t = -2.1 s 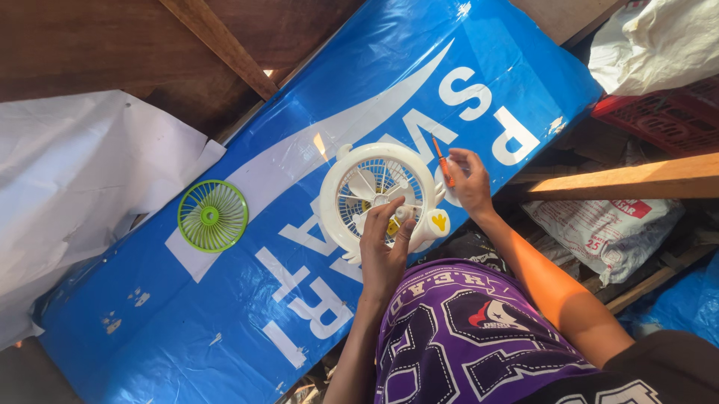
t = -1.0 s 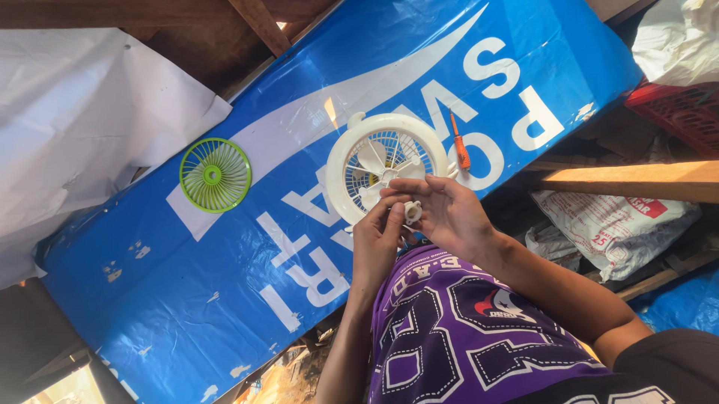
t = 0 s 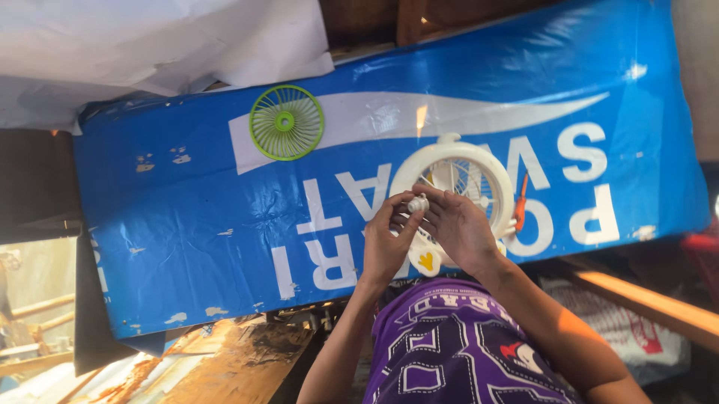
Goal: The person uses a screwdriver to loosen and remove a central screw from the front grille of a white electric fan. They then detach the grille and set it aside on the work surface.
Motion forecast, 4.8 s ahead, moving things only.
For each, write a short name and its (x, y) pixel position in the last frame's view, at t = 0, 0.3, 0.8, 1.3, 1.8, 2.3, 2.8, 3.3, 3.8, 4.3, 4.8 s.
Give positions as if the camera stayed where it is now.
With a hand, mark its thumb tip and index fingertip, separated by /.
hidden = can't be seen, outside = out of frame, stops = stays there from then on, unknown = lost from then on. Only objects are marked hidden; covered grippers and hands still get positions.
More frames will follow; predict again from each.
white electric fan: (453, 195) (453, 195) (453, 195) (453, 195) (453, 195) (453, 195) (442, 199) (436, 198) (428, 198) (444, 204) (427, 205)
small white round cap: (417, 205) (349, 150) (328, 129) (341, 126) stops
left hand: (420, 213)/(411, 194) (353, 151)/(345, 143) (335, 128)/(316, 110) (416, 376)/(435, 312) (457, 244)/(461, 219) (436, 228)/(436, 200) (427, 225)/(428, 197) (466, 229)/(448, 198) (439, 201)/(430, 191) (411, 193)/(428, 191) (385, 188)/(387, 175)
right hand: (451, 193)/(418, 189) (435, 186)/(409, 179) (451, 183)/(425, 180) (516, 190)/(489, 179) (507, 209)/(495, 197) (466, 228)/(469, 212) (498, 208)/(505, 194) (494, 203)/(497, 192) (475, 225)/(473, 202) (434, 249)/(428, 223) (485, 201)/(491, 186)

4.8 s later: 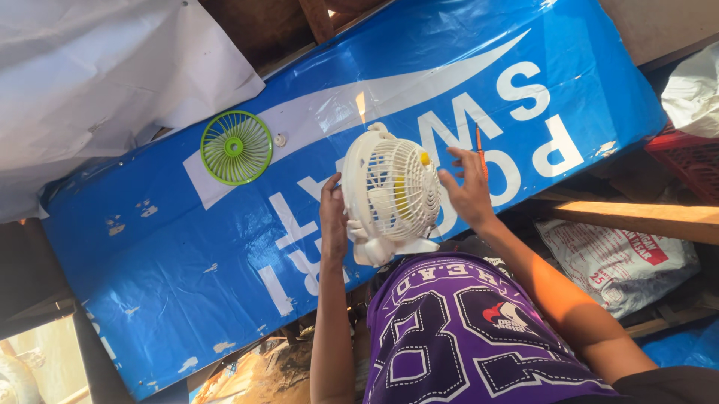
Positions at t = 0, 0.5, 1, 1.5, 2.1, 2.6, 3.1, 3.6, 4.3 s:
white electric fan: (390, 191) (384, 193) (397, 201) (414, 195) (410, 190) (410, 191) (412, 194) (413, 199) (413, 201)
orange screwdriver: (481, 156) (481, 156) (481, 156) (493, 156) (426, 146) (418, 148) (402, 147) (399, 146) (404, 150)
left hand: (337, 190)/(340, 175) (329, 194)/(335, 180) (342, 207)/(340, 197) (408, 191)/(398, 168) (409, 191)/(394, 168) (402, 188)/(385, 170) (402, 186)/(385, 169) (398, 184)/(382, 169) (396, 184)/(380, 168)
right hand: (437, 171)/(440, 154) (438, 184)/(431, 174) (448, 193)/(442, 181) (479, 165)/(494, 150) (433, 150)/(431, 146) (423, 157)/(425, 150) (401, 144)/(415, 147) (396, 148)/(408, 149) (397, 150)/(404, 147)

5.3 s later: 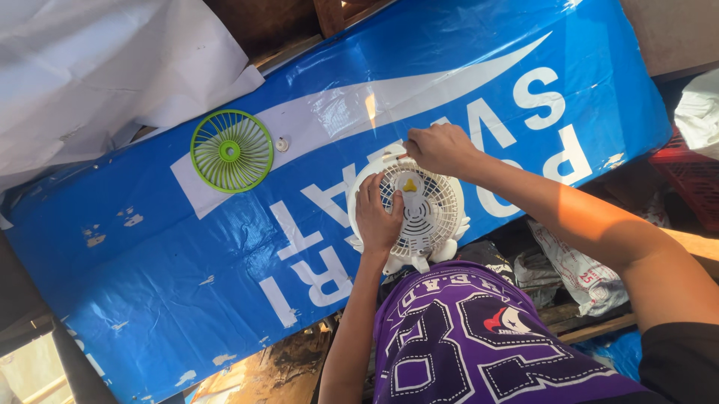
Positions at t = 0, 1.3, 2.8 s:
left hand: (398, 193)/(382, 174) (398, 192)/(381, 173) (401, 170)/(390, 150)

